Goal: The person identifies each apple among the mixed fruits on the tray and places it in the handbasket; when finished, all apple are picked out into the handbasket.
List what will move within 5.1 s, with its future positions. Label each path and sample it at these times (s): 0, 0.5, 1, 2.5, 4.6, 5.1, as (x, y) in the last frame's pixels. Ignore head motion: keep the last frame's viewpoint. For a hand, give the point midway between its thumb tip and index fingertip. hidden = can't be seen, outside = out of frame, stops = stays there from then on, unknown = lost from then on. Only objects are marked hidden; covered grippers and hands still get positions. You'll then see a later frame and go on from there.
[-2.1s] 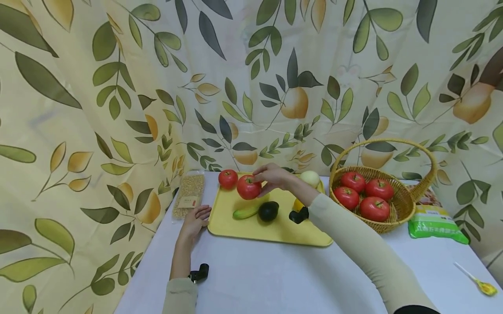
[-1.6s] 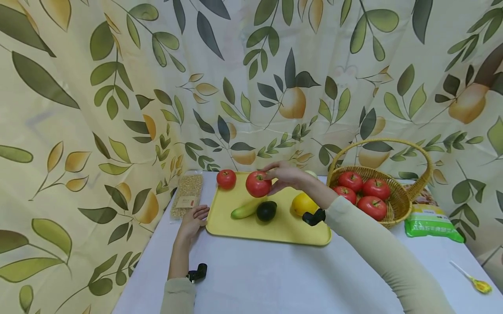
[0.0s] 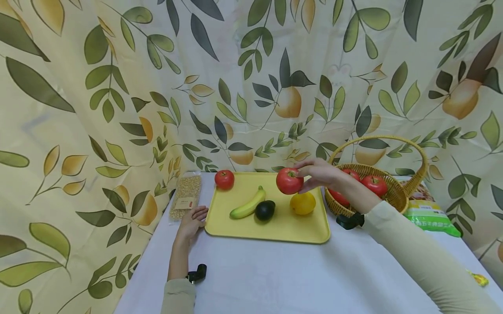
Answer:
red apple: (289, 181) (303, 180) (313, 180) (357, 182) hidden (362, 184)
right hand: (302, 172) (316, 172) (326, 172) (371, 175) unknown

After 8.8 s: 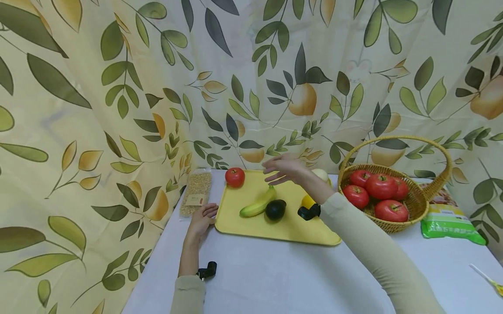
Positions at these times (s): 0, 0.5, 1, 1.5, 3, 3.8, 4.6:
right hand: (273, 165) (267, 168) (261, 171) (256, 172) (250, 173) (247, 169) (252, 163)

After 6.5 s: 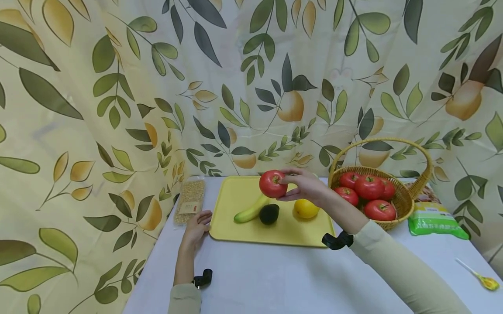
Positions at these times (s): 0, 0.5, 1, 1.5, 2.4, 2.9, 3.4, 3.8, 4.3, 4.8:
red apple: (273, 184) (283, 185) (294, 184) (307, 184) (327, 184) (345, 185) (359, 192) (363, 197) (364, 202) (363, 202)
right hand: (288, 177) (298, 178) (310, 178) (324, 178) (345, 178) (362, 180) (375, 186) (383, 191) (384, 195) (387, 196)

